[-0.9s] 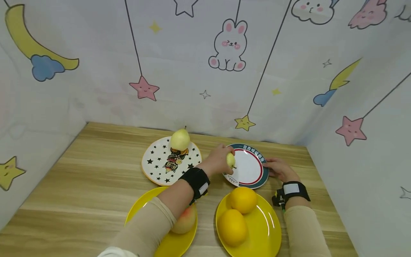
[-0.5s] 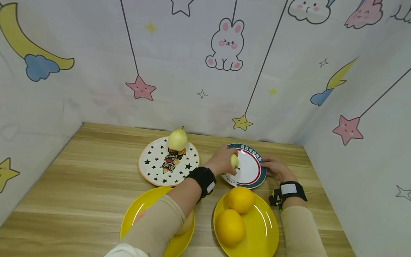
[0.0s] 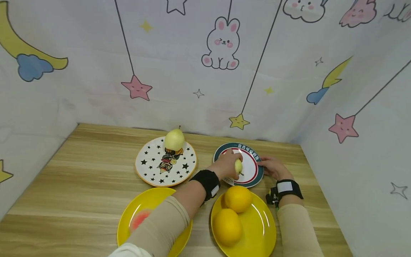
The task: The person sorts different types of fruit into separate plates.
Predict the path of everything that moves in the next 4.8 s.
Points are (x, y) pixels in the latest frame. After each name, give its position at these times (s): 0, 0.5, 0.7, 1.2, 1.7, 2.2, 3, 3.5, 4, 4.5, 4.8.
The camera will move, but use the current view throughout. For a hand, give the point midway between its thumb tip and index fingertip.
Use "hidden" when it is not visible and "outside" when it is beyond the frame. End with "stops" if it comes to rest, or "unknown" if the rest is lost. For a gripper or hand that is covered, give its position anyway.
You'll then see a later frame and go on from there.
left hand: (236, 169) (240, 171) (243, 169) (239, 151) (235, 149) (220, 143) (187, 127) (179, 132) (179, 134) stops

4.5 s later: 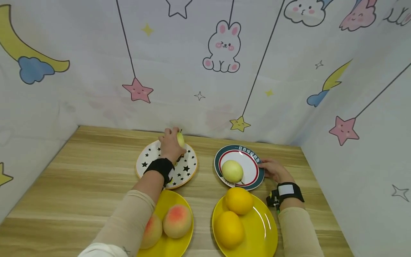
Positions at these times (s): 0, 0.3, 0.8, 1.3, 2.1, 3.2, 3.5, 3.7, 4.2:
yellow-green pear: (177, 141) (177, 139) (194, 139) (213, 144) (225, 148) (232, 155) (232, 155) stops
left hand: (180, 139) (181, 138) (198, 139) (216, 144) (227, 149) (232, 150) (233, 149) (232, 146) unknown

